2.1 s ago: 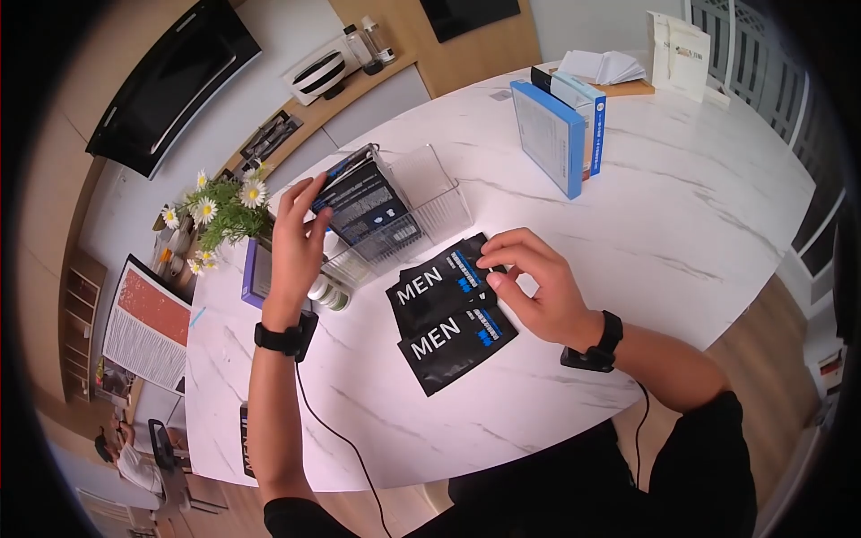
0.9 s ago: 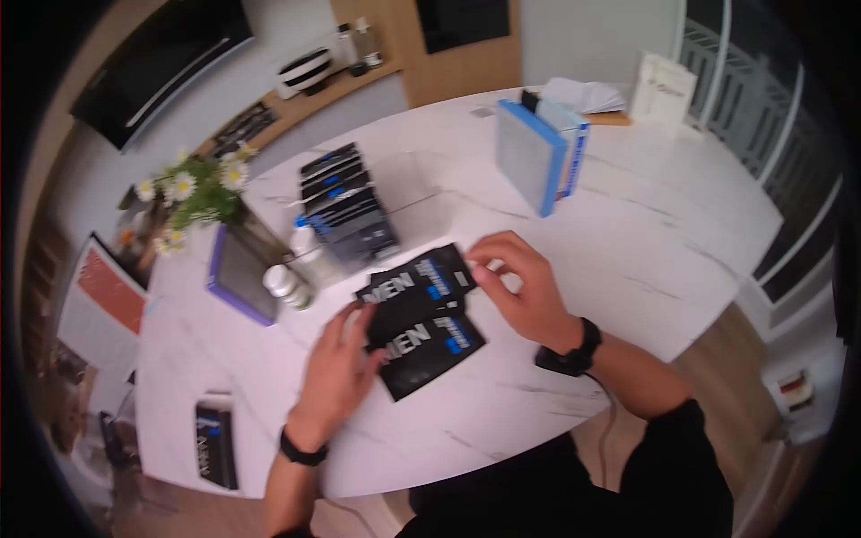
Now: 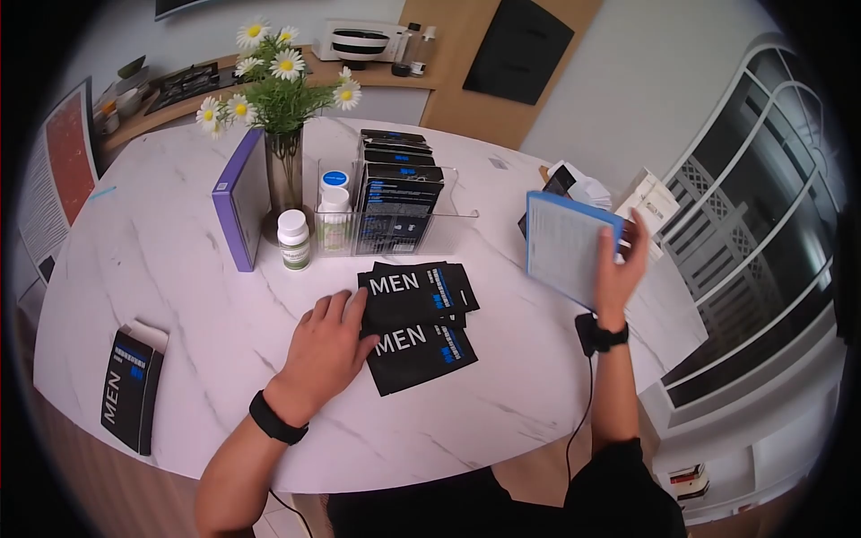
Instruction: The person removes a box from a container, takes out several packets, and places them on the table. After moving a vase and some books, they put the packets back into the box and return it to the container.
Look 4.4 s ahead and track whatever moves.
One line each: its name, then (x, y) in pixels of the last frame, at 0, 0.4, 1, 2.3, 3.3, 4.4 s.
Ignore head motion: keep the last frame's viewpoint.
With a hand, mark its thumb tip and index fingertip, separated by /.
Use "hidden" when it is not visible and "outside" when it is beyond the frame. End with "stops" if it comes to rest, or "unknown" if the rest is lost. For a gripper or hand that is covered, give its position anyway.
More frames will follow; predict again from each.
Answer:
light blue flat box: (570, 250) (504, 343) (163, 248) (223, 188) stops
black MEN carton: (132, 391) (132, 391) (132, 391) (132, 391) (226, 354) (371, 328)
black MEN sachet: (420, 355) (420, 355) (420, 355) (420, 355) (412, 354) (462, 371)
left hand: (373, 339)/(364, 292) (468, 393)/(452, 325) (142, 267)/(135, 252) (180, 270)/(182, 215) (202, 390)/(180, 312) (306, 286)/(322, 288)
right hand: (606, 229)/(628, 212) (572, 305)/(573, 266) (529, 301)/(526, 287) (519, 308)/(513, 301) (473, 369)/(464, 334) (494, 351)/(490, 294)

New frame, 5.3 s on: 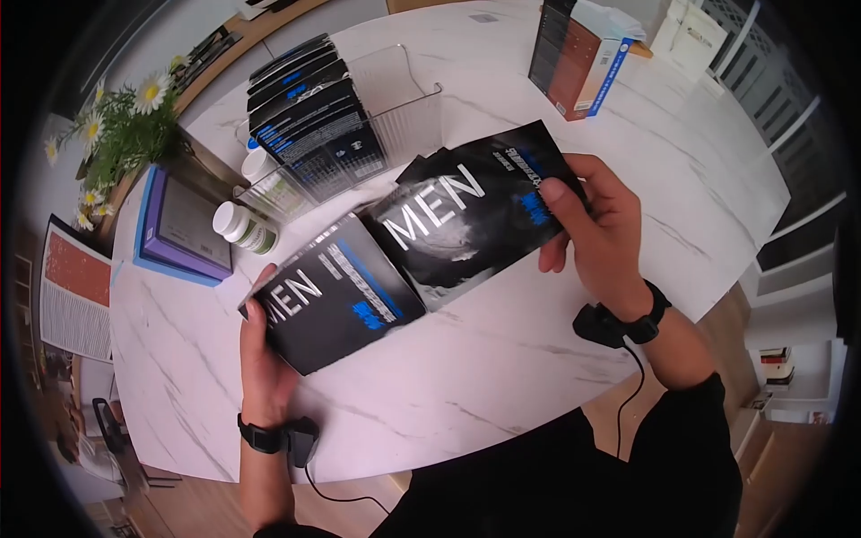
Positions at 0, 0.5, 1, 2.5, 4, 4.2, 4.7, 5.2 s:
black MEN carton: (332, 296) (306, 295) (331, 304) (339, 302) (339, 309) (343, 310) (355, 321) (367, 341)
black MEN sachet: (474, 213) (336, 257) (406, 267) hidden hidden hidden hidden hidden
black MEN sachet: (420, 165) (420, 165) (423, 193) (480, 204) (457, 247) (451, 259) (443, 286) (459, 322)
left hand: (247, 298)/(279, 271) (237, 298)/(280, 272) (246, 295)/(288, 274) (251, 300)/(283, 274) (250, 305)/(284, 277) (250, 303)/(285, 276) (257, 310)/(295, 281) (280, 315)/(312, 288)
right hand: (551, 182)/(537, 168) (519, 214)/(501, 189) (437, 228)/(437, 169) (560, 173)/(547, 165) (499, 244)/(493, 223) (490, 261)/(483, 234) (470, 295)/(472, 284) (472, 325)/(484, 311)

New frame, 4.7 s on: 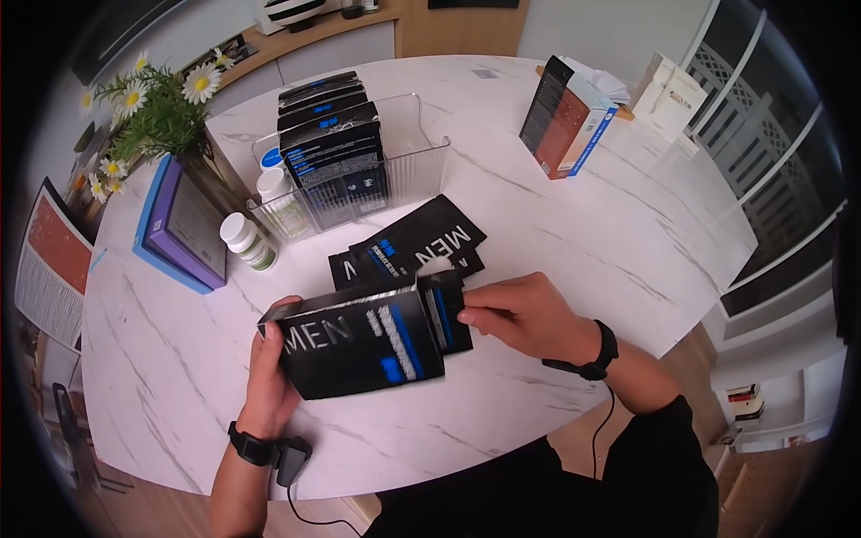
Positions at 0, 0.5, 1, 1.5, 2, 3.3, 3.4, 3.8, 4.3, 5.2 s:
black MEN carton: (357, 340) (369, 358) (342, 325) (333, 327) (328, 312) (309, 312) (328, 331) (341, 326) (333, 324) (343, 319)
black MEN sachet: (445, 312) (459, 343) hidden hidden hidden hidden hidden hidden hidden hidden
black MEN sachet: (422, 239) (422, 239) (423, 230) (459, 251) (482, 234) (352, 301) (364, 320) hidden hidden hidden
black MEN sachet: (467, 265) (467, 265) (467, 265) (467, 265) (467, 265) (467, 265) (467, 265) (467, 271) (502, 209) (492, 257)
left hand: (264, 318)/(300, 298) (290, 325)/(317, 306) (249, 305)/(290, 293) (241, 306)/(280, 291) (240, 302)/(280, 290) (235, 305)/(286, 286) (244, 306)/(295, 291) (247, 307)/(291, 293) (240, 306)/(288, 293) (247, 309)/(290, 290)
right hand: (464, 322)/(465, 314) (465, 349)/(475, 337) (449, 245)/(468, 201) (475, 245)/(477, 210) (554, 213)/(542, 205) (495, 267)/(479, 244) (479, 270)/(470, 244) (483, 297)/(478, 245) (519, 229)/(529, 183) (511, 252)/(500, 237)

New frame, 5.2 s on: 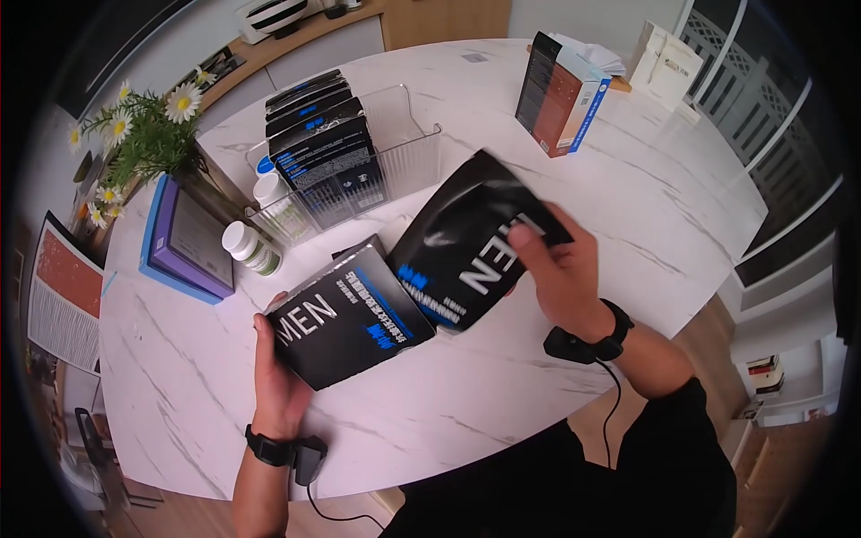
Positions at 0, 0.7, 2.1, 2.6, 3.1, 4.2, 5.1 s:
black MEN sachet: (474, 242) (457, 253) (408, 283) (410, 286) (411, 286) (415, 287) (418, 303)
black MEN sachet: (342, 254) (342, 254) (452, 251) (458, 267) (463, 278) (467, 237) (485, 263)
right hand: (507, 234)/(496, 220) (495, 256)/(487, 242) (473, 305)/(469, 272) (480, 308)/(472, 264) (481, 307)/(474, 268) (504, 231)/(504, 179) (540, 196)/(532, 182)

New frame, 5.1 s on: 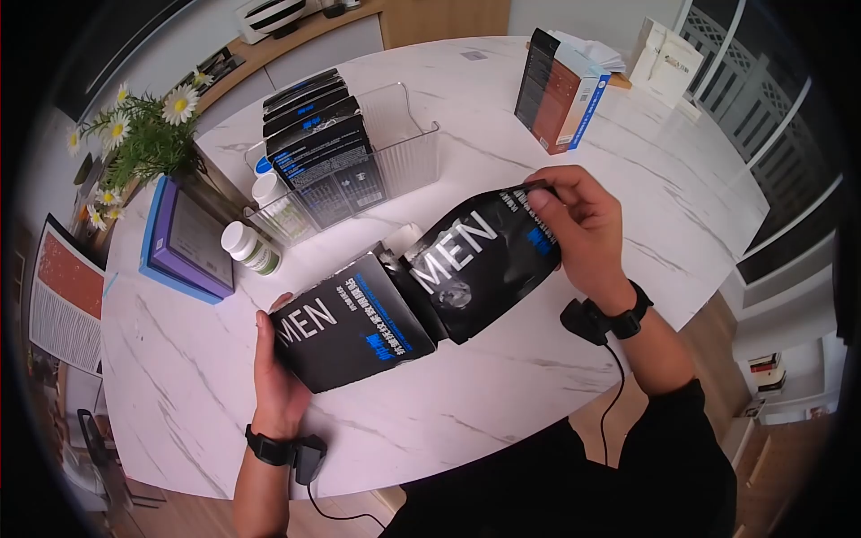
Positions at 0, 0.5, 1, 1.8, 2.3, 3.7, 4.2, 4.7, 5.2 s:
black MEN carton: (351, 324) (353, 322) (357, 336) (358, 322) (362, 335) (360, 327) (364, 331) (369, 336) (378, 340)
black MEN sachet: (483, 261) (483, 259) (476, 285) (482, 259) (470, 303) (461, 282) (453, 299) (455, 321) (449, 326)
right hand: (538, 194)/(530, 179) (541, 195)/(535, 181) (497, 255)/(491, 229) (513, 208)/(511, 202) (481, 260)/(476, 243) (493, 252)/(478, 239) (468, 307)/(460, 295) (476, 322)/(455, 322) (456, 330)/(455, 317)

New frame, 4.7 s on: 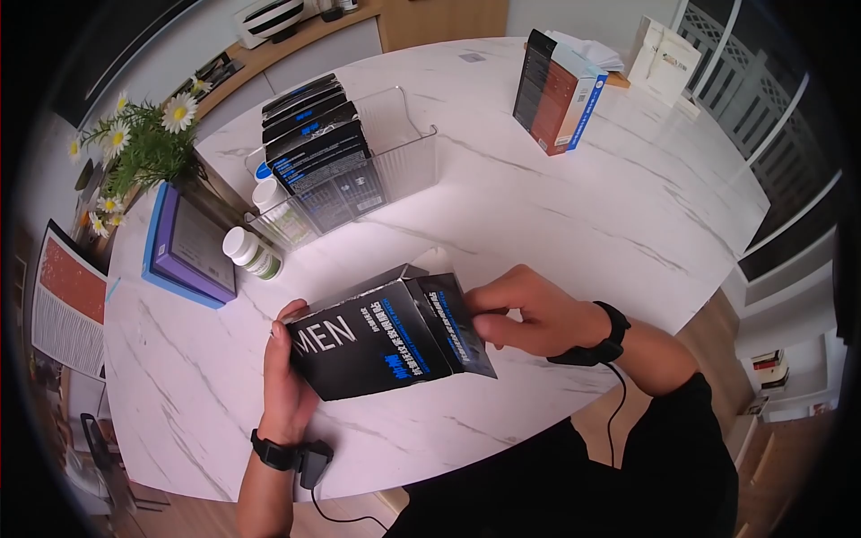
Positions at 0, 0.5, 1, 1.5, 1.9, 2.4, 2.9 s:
black MEN carton: (370, 339) (379, 343) (407, 285) (453, 313) (460, 323) (459, 318) (445, 306)
left hand: (272, 318)/(306, 301) (276, 323)/(308, 298) (323, 322)/(317, 301) (394, 324)/(322, 251) (406, 340)/(364, 292) (407, 337)/(400, 298) (368, 357)/(351, 308)
right hand: (475, 324)/(455, 325) (455, 332)/(455, 319) (483, 284)/(483, 187) (508, 299)/(548, 178) (520, 301)/(517, 269) (514, 319)/(508, 288) (506, 285)/(485, 228)

